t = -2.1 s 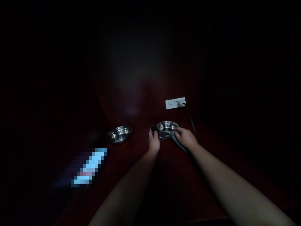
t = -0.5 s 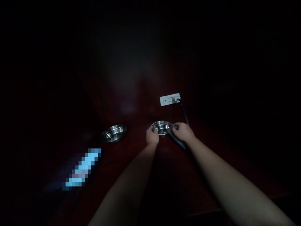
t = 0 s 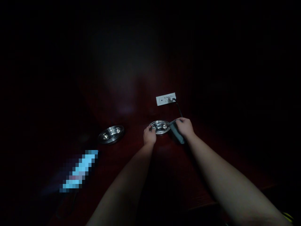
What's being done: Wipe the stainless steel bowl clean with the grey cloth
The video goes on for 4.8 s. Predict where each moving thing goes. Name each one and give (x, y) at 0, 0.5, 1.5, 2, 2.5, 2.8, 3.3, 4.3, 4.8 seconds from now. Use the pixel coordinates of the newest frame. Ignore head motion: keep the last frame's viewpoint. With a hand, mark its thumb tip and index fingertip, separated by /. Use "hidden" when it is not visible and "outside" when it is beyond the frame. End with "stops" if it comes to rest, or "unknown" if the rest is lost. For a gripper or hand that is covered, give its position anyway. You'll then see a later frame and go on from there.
grey cloth: (177, 132) (173, 132) (167, 136) (166, 142) (166, 142) (168, 143) (173, 144) (164, 140) (157, 140)
stainless steel bowl: (111, 134) (111, 134) (112, 133) (113, 133) (113, 132) (128, 121) (143, 135) (149, 145) (148, 145)
left hand: (153, 129)/(152, 126) (155, 126)/(153, 125) (131, 127)/(129, 124) (118, 138)/(116, 136) (109, 133)/(112, 131) (120, 132)/(123, 128) (137, 145)/(140, 143) (144, 153)/(149, 153) (149, 157)/(151, 146)
right hand: (177, 121)/(173, 122) (176, 122)/(174, 123) (165, 129)/(165, 125) (164, 134)/(162, 130) (162, 137)/(161, 129) (163, 135)/(165, 128) (165, 138)/(168, 138) (161, 130)/(158, 129) (157, 128)/(159, 126)

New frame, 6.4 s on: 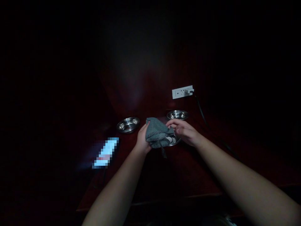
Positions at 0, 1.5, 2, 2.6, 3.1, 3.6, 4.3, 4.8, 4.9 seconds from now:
grey cloth: (158, 133) (159, 132) (166, 135) (174, 134) (177, 145) (179, 153) (177, 153) stops
left hand: (152, 122)/(154, 124) (152, 123)/(156, 120) (153, 125)/(158, 126) (162, 137)/(164, 126) (159, 148)/(164, 133) (164, 160)/(157, 152) (157, 146)/(158, 141) (155, 143)/(155, 138) (156, 144)/(155, 138)
right hand: (174, 132)/(167, 127) (165, 138)/(161, 121) (177, 124)/(172, 120) (184, 113)/(184, 115) (191, 123)/(194, 123) (196, 140)/(198, 138) (199, 145)/(199, 144) (201, 160)/(198, 159) (199, 160)/(197, 158)

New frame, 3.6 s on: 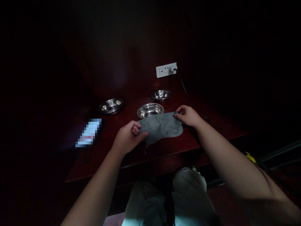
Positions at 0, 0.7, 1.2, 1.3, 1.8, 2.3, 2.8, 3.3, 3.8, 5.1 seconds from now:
grey cloth: (160, 127) (158, 127) (157, 128) (157, 128) (156, 129) (156, 129) (155, 130) (159, 126) (155, 123) (167, 94)
left hand: (147, 132)/(141, 128) (141, 123)/(142, 118) (139, 120)/(139, 117) (140, 121)/(139, 117) (139, 124)/(138, 117) (141, 119)/(139, 120) (136, 114)/(136, 119) (159, 118)/(156, 120) (164, 125)/(155, 119) (146, 114)/(142, 117)
right hand: (175, 116)/(177, 113) (177, 118)/(177, 117) (177, 130)/(176, 129) (176, 130)/(175, 129) (176, 136)/(173, 134) (173, 122)/(178, 118) (167, 121)/(176, 123) (155, 109)/(161, 116) (156, 101)/(157, 111) (170, 88)/(169, 88)

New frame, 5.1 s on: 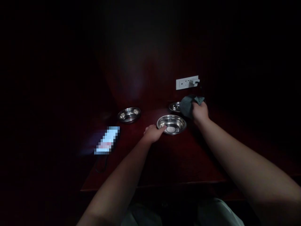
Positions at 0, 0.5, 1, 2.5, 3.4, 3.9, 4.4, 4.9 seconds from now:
grey cloth: (189, 106) (178, 111) (178, 105) (165, 122) (169, 124) (169, 127) (169, 126) (166, 126)
stainless steel bowl: (171, 124) (170, 126) (165, 123) (165, 121) (171, 125) stops
left hand: (165, 127)/(159, 128) (165, 127)/(164, 122) (159, 127)/(160, 124) (159, 121)/(158, 117) (165, 128)/(165, 119) (164, 129)/(165, 122) (164, 128)/(166, 121) (160, 118)/(165, 119)
right hand: (193, 101)/(192, 100) (181, 113)/(179, 112) (178, 115)/(173, 109) (164, 134)/(163, 126) (170, 129)/(166, 126) (175, 134)/(162, 129) (170, 132)/(163, 129) (169, 131)/(167, 133)

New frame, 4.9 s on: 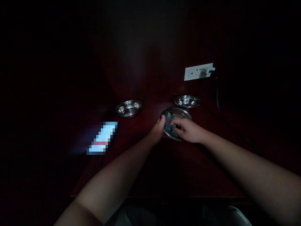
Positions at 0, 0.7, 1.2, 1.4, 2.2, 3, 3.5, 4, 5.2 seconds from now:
grey cloth: (171, 124) (170, 130) (172, 130) (171, 127) (171, 123) (172, 124) (173, 126) (174, 128) (174, 130)
right hand: (174, 130)/(172, 132) (171, 139)/(165, 129) (169, 138)/(169, 134) (170, 133)/(170, 134) (170, 132)/(167, 135) (173, 132)/(165, 131) (173, 132)/(174, 137) (174, 132)/(176, 138) (172, 135)/(177, 140)

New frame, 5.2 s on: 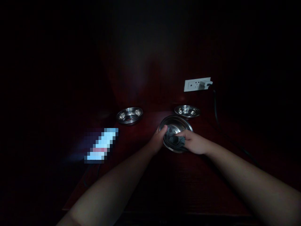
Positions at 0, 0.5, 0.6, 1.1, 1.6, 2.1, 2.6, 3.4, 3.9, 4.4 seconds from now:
grey cloth: (175, 139) (173, 138) (172, 138) (174, 138) (174, 138) (173, 137) (174, 138) (174, 138) (173, 133) (173, 137)
right hand: (172, 144)/(178, 149) (175, 144)/(173, 149) (175, 144)/(168, 147) (176, 146)/(172, 150) (176, 145)/(174, 150) (176, 145)/(167, 146) (175, 144)/(174, 148) (174, 143)/(170, 146) (179, 141)/(164, 131) (179, 142)/(166, 141)

